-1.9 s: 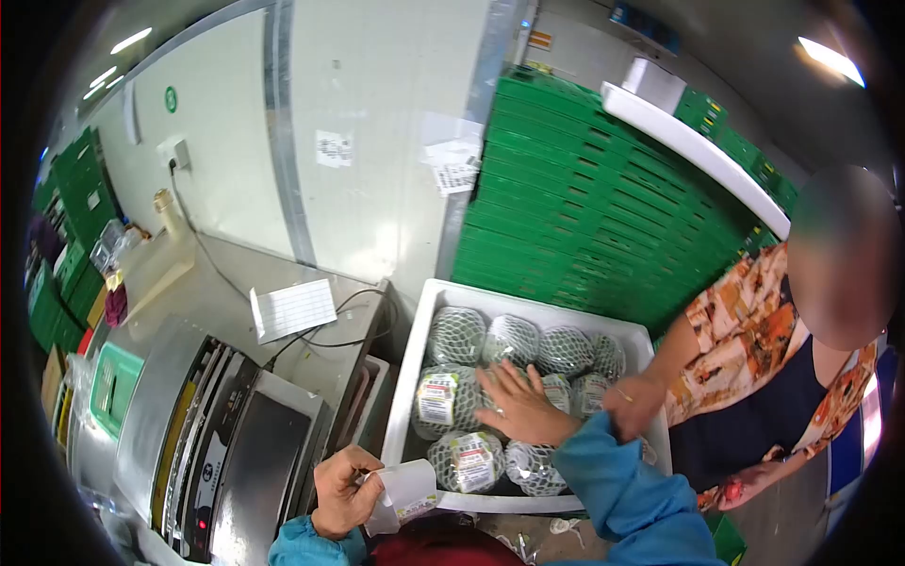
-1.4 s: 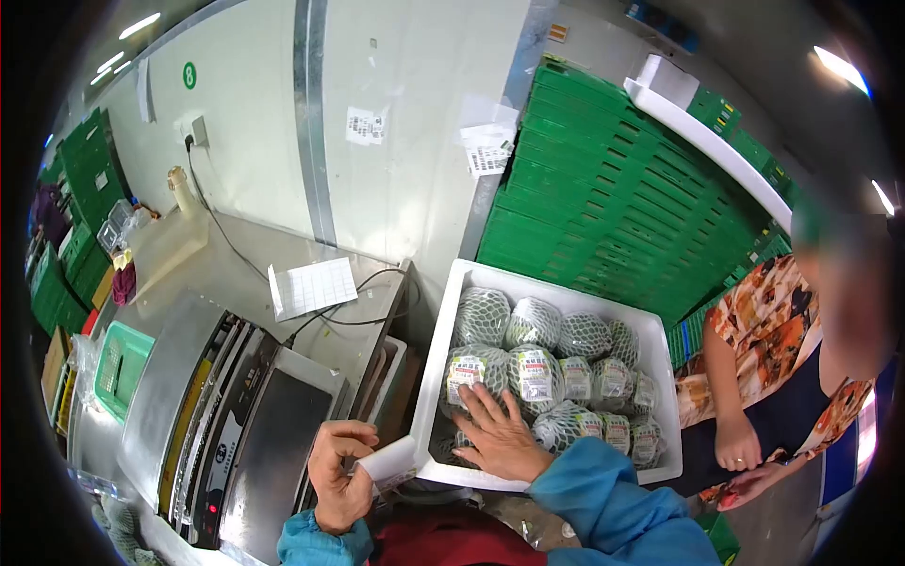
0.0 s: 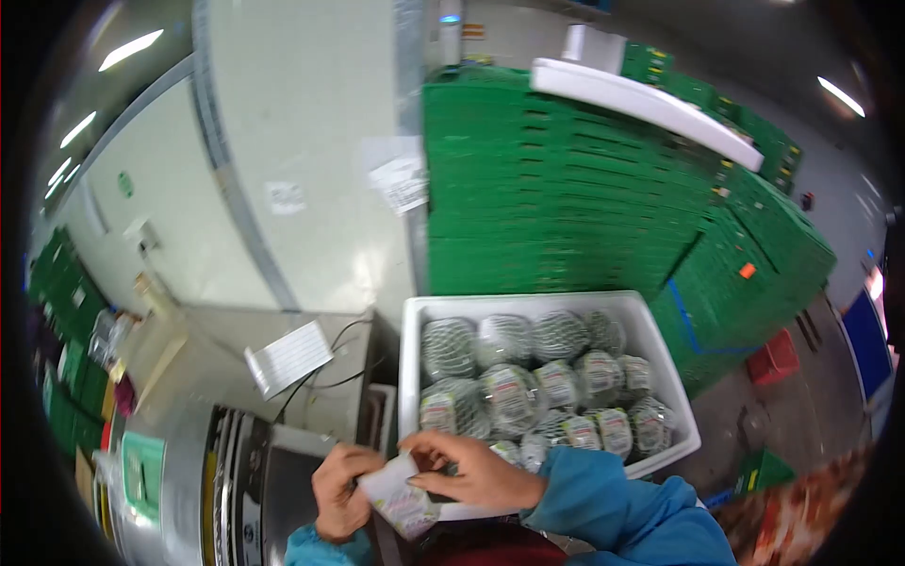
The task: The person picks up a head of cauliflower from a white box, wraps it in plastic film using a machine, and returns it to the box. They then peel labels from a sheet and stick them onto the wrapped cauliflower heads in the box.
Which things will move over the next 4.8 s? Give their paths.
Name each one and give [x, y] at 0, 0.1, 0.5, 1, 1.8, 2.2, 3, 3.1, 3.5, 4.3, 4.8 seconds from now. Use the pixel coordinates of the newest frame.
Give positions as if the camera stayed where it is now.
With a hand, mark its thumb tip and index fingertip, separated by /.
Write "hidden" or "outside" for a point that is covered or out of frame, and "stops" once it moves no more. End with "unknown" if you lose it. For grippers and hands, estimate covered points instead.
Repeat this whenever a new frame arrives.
strip of product labels on white backing: [399, 495] [390, 486] [371, 502] [384, 508] [361, 473] [396, 465] [372, 477] [373, 474] [377, 474] [402, 473] [381, 479]
printed product label: [407, 509] [397, 503] [374, 499] [443, 337] [442, 345] stops
printed product label: hidden hidden hidden hidden [374, 467] [449, 409] [495, 338] stops
printed product label: hidden hidden hidden hidden hidden hidden hidden hidden [385, 472] [545, 331] [551, 331]
left hand: [383, 472]/[379, 465] [374, 468]/[373, 458] [370, 481]/[360, 475] [360, 485]/[344, 485] [354, 457]/[344, 452] [386, 466]/[367, 470] [358, 467]/[359, 457] [355, 474]/[355, 462] [370, 460]/[361, 463] [383, 474]/[387, 463] [374, 465]/[369, 460]
right hand: [414, 478]/[406, 456] [408, 484]/[396, 459] [391, 499]/[377, 483] [450, 329]/[452, 316] [373, 475]/[364, 453] [470, 385]/[465, 377] [500, 347]/[491, 319] [506, 355]/[495, 334] [399, 473]/[384, 450] [544, 321]/[552, 304] [545, 359]/[538, 347]

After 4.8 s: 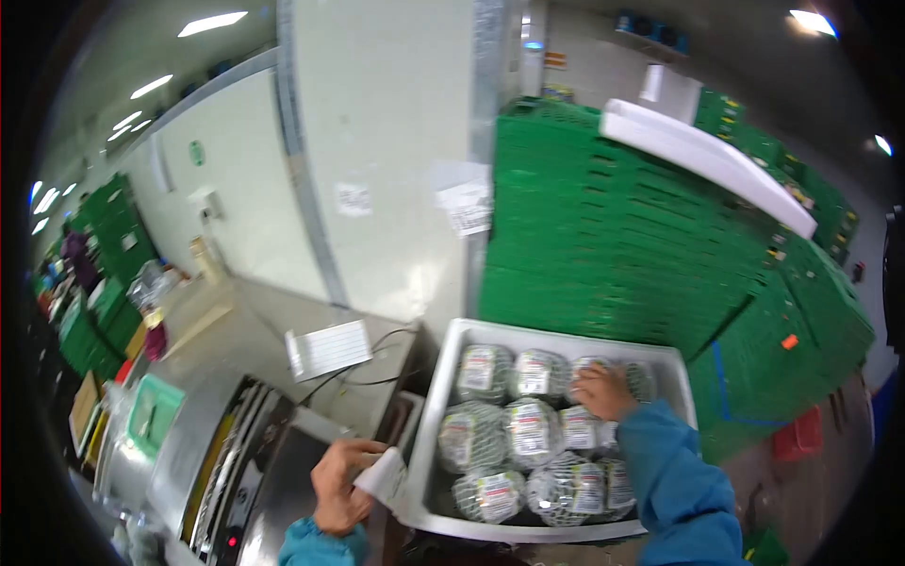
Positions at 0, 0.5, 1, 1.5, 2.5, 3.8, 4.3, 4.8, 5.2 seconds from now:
strip of product labels on white backing: [385, 478] [401, 475] [403, 470] [377, 509] [320, 541] [307, 543] hidden hidden hidden
sheet of small green stickers: [328, 350] [328, 350] [328, 350] [328, 350] [328, 350] [328, 350] [322, 334] [317, 318] [377, 406]
printed product label: hidden [419, 470] [645, 373] [634, 380] hidden hidden hidden hidden [639, 381]
left hand: [382, 465]/[379, 459] [395, 469]/[385, 472] [362, 469]/[351, 474] [345, 490]/[330, 495] [297, 544]/[268, 527] [316, 558]/[330, 554] unknown
right hand: [574, 402]/[570, 389] [421, 479]/[418, 465] [653, 361]/[654, 356] [626, 399]/[629, 376] [330, 553]/[318, 545] [288, 524]/[275, 512] unknown

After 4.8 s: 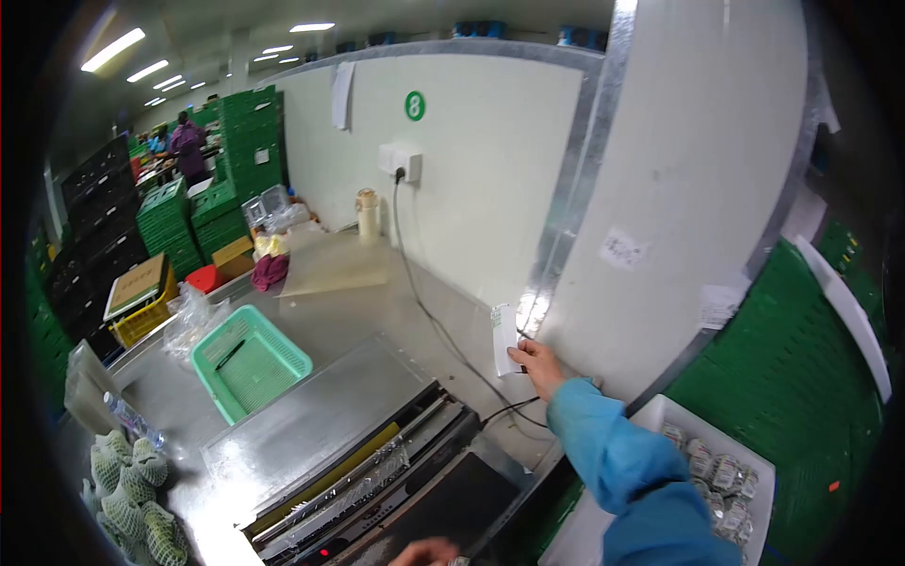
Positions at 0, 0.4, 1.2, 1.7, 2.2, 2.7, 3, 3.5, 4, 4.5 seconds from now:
sheet of small green stickers: [506, 340] [568, 455] [509, 558] [516, 561] outside [506, 551] [506, 546] [513, 542] [539, 538] [604, 530]
left hand: [455, 547]/[459, 529] [571, 505]/[570, 488] outside outside/[624, 554] [632, 550]/[624, 538] [613, 529]/[602, 524] [611, 524]/[599, 520] [615, 521]/[604, 517] [656, 499]/[651, 495] [709, 497]/[708, 476]
right hand: [522, 356]/[519, 360] [573, 536]/[568, 527] [667, 450]/[673, 429] [664, 547]/[648, 527] [658, 552]/[661, 548] [704, 455]/[700, 454] [690, 454]/[686, 450] [723, 453]/[720, 450] [711, 465]/[715, 459] [726, 500]/[722, 496]

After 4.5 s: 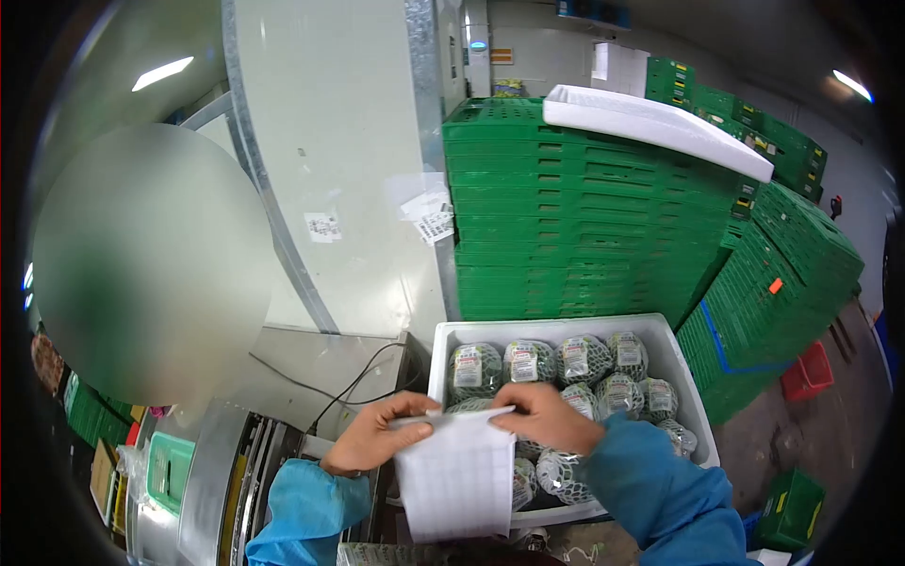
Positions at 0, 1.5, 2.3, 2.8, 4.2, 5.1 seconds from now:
sheet of small green stickers: [455, 474] [439, 436] [482, 507] [513, 514] [518, 486] [523, 506]
left hand: [429, 432]/[432, 406] [402, 466]/[389, 440] [460, 472]/[447, 482] [495, 482]/[487, 481] [474, 474]/[469, 464] [480, 493]/[476, 482]
right hand: [496, 420]/[497, 415] [499, 447]/[491, 429] [537, 462]/[534, 450] [506, 461]/[504, 453] [655, 340]/[655, 336] [680, 390]/[679, 375]

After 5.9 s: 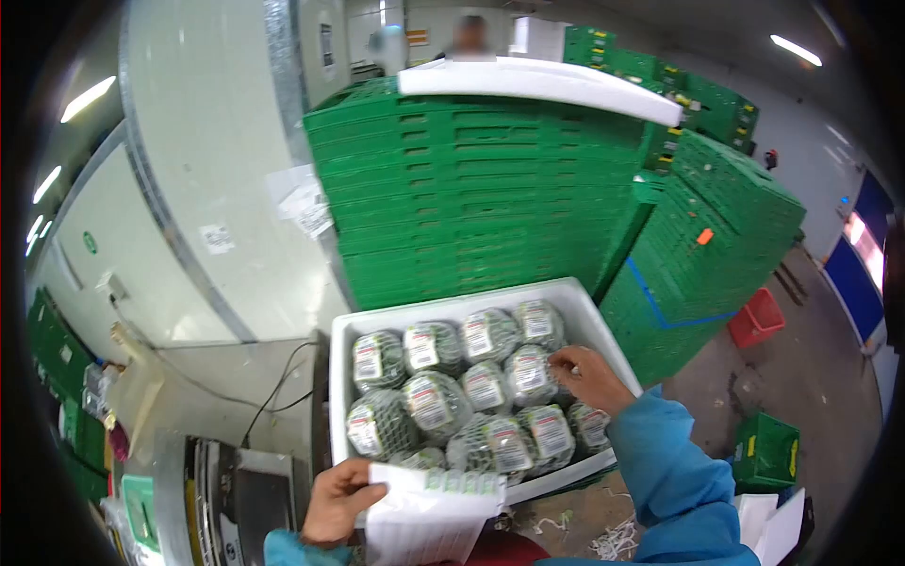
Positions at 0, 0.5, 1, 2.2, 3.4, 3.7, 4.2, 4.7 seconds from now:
sheet of small green stickers: [430, 512] [437, 495] [440, 495] [384, 518] [378, 527] [378, 523] [390, 530] [403, 534]
left hand: [383, 488]/[381, 472] [410, 464]/[406, 448] [407, 457]/[404, 444] [339, 493]/[333, 483] [334, 504]/[330, 491] [333, 501]/[327, 488] [344, 499]/[336, 483] [357, 502]/[348, 485]
right hand: [554, 377]/[549, 369] [467, 462]/[457, 445] [550, 382]/[545, 376] [514, 375]/[514, 368] [463, 368]/[460, 358] [510, 370]/[500, 363] [509, 388]/[496, 373] [511, 382]/[506, 356]

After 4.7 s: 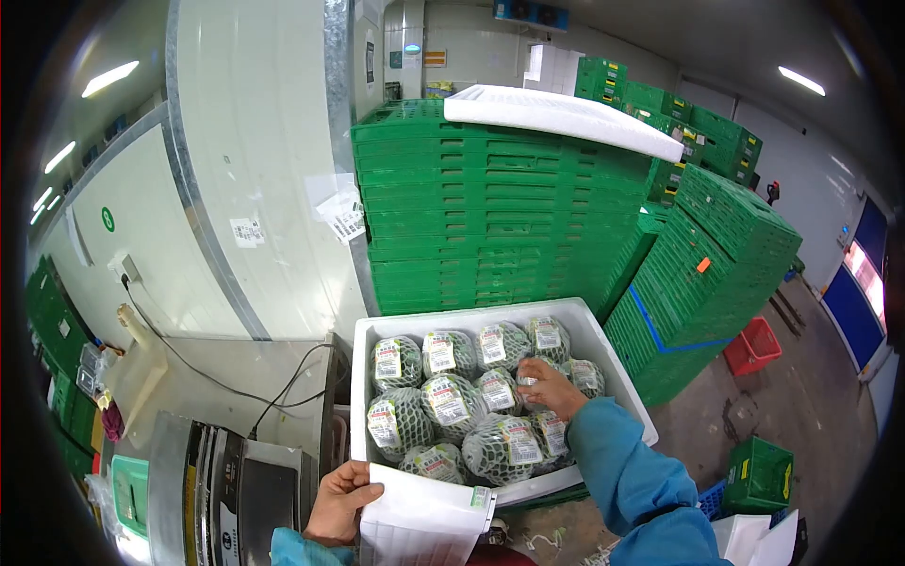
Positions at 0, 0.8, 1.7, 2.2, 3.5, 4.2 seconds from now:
sheet of small green stickers: [424, 521] [372, 497] [344, 505] [368, 532] outside outside
left hand: [381, 489]/[374, 471] [332, 474]/[327, 458] [309, 485]/[305, 470] [304, 526]/[329, 514] outside/[348, 563] [401, 560]/[394, 539]
right hand: [524, 389]/[519, 367] [406, 461]/[405, 450] [386, 478]/[385, 467] [452, 555]/[434, 559] [446, 553]/[445, 542] [406, 546]/[400, 541]

